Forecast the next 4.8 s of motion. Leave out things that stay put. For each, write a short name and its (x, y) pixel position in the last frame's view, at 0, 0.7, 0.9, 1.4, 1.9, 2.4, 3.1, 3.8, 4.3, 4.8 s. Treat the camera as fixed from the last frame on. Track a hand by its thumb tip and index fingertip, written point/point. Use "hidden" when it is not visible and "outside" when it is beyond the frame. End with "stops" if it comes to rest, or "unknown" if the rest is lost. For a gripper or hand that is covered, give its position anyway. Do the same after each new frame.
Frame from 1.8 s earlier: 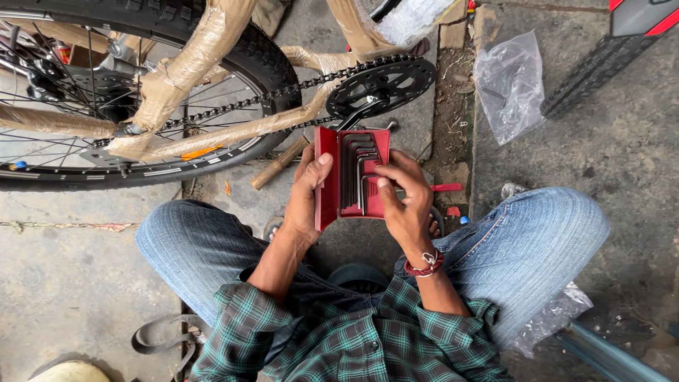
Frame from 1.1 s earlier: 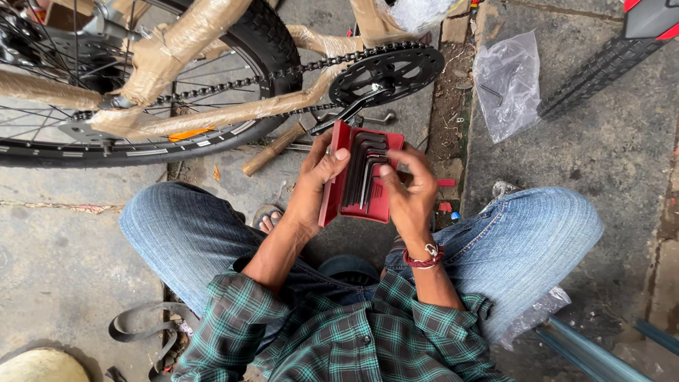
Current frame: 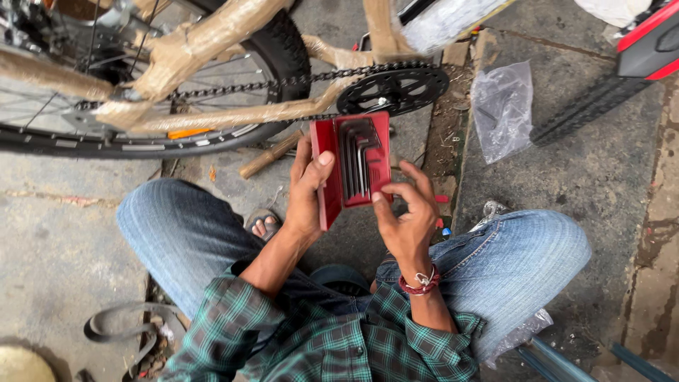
red hex key case: (352, 164) (358, 166) (358, 164) (357, 168) (360, 168) (375, 177) (383, 176) (324, 225) stops
left hand: (326, 155)/(330, 127) (338, 165)/(324, 134) (334, 160)/(324, 134) (330, 162)/(324, 136) (335, 164)/(327, 137) (346, 166)/(339, 141) (325, 144)/(316, 127) (261, 126)/(265, 119) (277, 138)/(282, 134) (267, 136)/(272, 134)
right hand: (379, 194)/(387, 189) (374, 191)/(376, 189) (381, 191)/(386, 187) (439, 181)/(438, 178) (521, 183)/(516, 181) (410, 175)/(390, 181) (398, 174)/(391, 186) (340, 212)/(342, 213) (324, 211)/(323, 202) (320, 173)/(318, 140)

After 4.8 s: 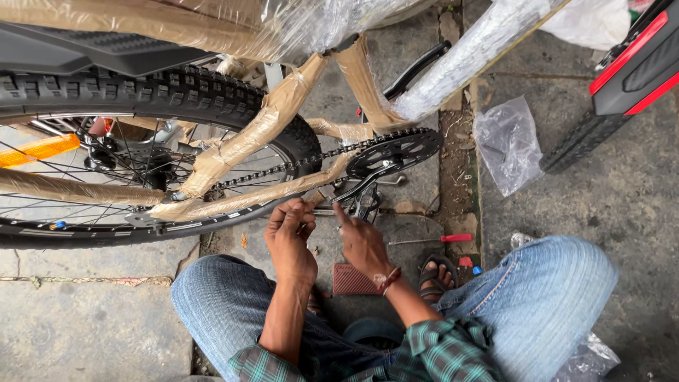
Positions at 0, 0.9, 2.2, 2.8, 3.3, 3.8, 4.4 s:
left hand: (295, 206)/(299, 204) (302, 209)/(306, 207) (361, 232)/(360, 229) (369, 237)/(366, 235) (395, 224)/(400, 229) (383, 226)/(389, 226) (359, 214)/(360, 221)
right hand: (345, 230)/(340, 201) (341, 238)/(343, 236) (399, 225)/(395, 219) (418, 221)/(414, 216) (420, 215)/(415, 211) (411, 223)/(408, 207) (411, 218)/(412, 210)

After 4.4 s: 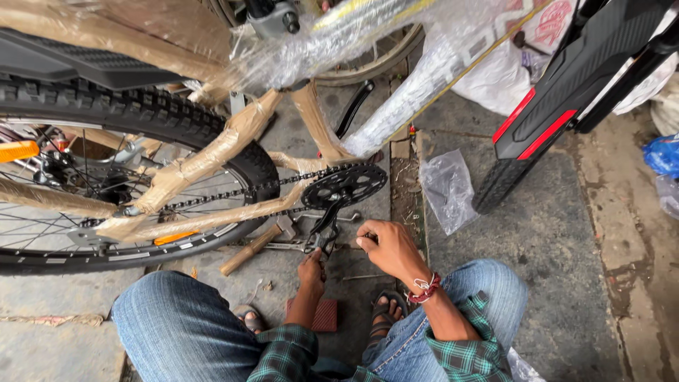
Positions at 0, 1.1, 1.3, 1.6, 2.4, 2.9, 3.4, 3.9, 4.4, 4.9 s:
metal hex key: hidden hidden hidden hidden hidden hidden hidden (384, 247) (423, 247) (380, 248)
black bottle cage: (323, 237) (392, 230) (389, 232) (380, 222) (308, 236) (314, 232) (367, 265) (362, 294) stops
small silver bolt: hidden hidden hidden hidden (360, 257) (358, 259) (395, 236) (367, 248) (352, 247) (360, 255)
left hand: (320, 246)/(320, 252) (358, 256)/(369, 248) (352, 253)/(360, 250) (340, 248)/(338, 244) (333, 238)/(352, 247) (332, 239)/(349, 242) (353, 243)/(344, 263) (361, 254)/(360, 248) (352, 255)/(355, 248) (358, 261)/(361, 253)
right hand: (360, 240)/(362, 233) (427, 212)/(416, 224) (423, 254)/(408, 249) (397, 243)/(398, 236) (392, 239)/(391, 231) (360, 263)/(357, 259) (398, 237)/(402, 229) (370, 250)/(374, 243) (411, 244)/(411, 226) (378, 251)/(382, 231)

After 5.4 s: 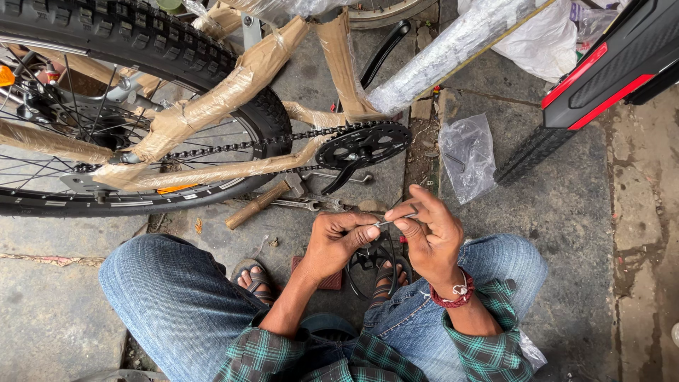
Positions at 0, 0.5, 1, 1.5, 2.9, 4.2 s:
metal hex key: (398, 219) (400, 220) (399, 216) (394, 216) (418, 198) hidden
black bottle cage: (371, 265) (378, 262) (380, 248) (375, 238) (357, 235) (430, 92)
small silver bolt: (377, 225) (378, 228) (377, 227) (369, 221) (400, 205) hidden
left hand: (376, 231)/(379, 223) (380, 235)/(379, 226) (379, 234)/(375, 226) (372, 225)/(368, 219) (349, 200)/(347, 193) (362, 92)/(369, 75)
right hand: (397, 219)/(410, 187) (398, 220)/(404, 198) (395, 216)/(399, 201) (393, 217)/(395, 209) (427, 199)/(434, 180) (517, 171)/(530, 160)

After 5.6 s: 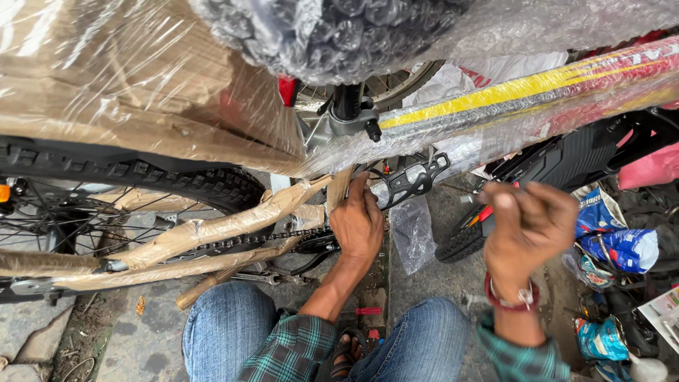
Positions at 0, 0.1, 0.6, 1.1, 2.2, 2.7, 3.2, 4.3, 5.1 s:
black bottle cage: (406, 180) (407, 178) (405, 180) (403, 180) (403, 183) (405, 185) (403, 186) (391, 184) (391, 184)
left hand: (365, 189)/(366, 175) (365, 189)/(366, 175) (366, 189)/(366, 175) (366, 189)/(366, 173) (366, 187)/(369, 174) (370, 186)/(366, 173) (373, 198)/(358, 174) (374, 217)/(375, 213) (372, 224)/(375, 213)
right hand: (504, 193)/(531, 191) (486, 172)/(504, 167) (442, 155)/(443, 154) (442, 159)/(436, 159) (444, 167)/(423, 161) (446, 171)/(420, 163) (438, 172)/(426, 164) (426, 169)/(422, 162) (425, 170)/(424, 163)

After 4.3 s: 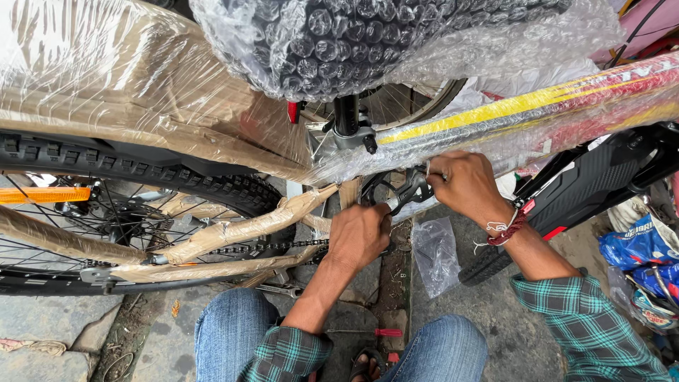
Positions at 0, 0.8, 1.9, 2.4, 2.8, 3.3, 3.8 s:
black bottle cage: (399, 190) (399, 190) (418, 185) (413, 179) (402, 164) (405, 155) (405, 149)
left hand: (382, 220)/(384, 217) (381, 227)/(383, 217) (405, 178)/(396, 176) (409, 164)/(394, 166) (393, 159)/(380, 157) (404, 147)/(387, 154) (414, 128)/(384, 142)
right hand: (431, 176)/(427, 170) (430, 177)/(429, 171) (427, 181)/(442, 182) (424, 177)/(433, 173) (413, 171)/(419, 168) (412, 162)/(419, 151) (414, 159)/(422, 150)

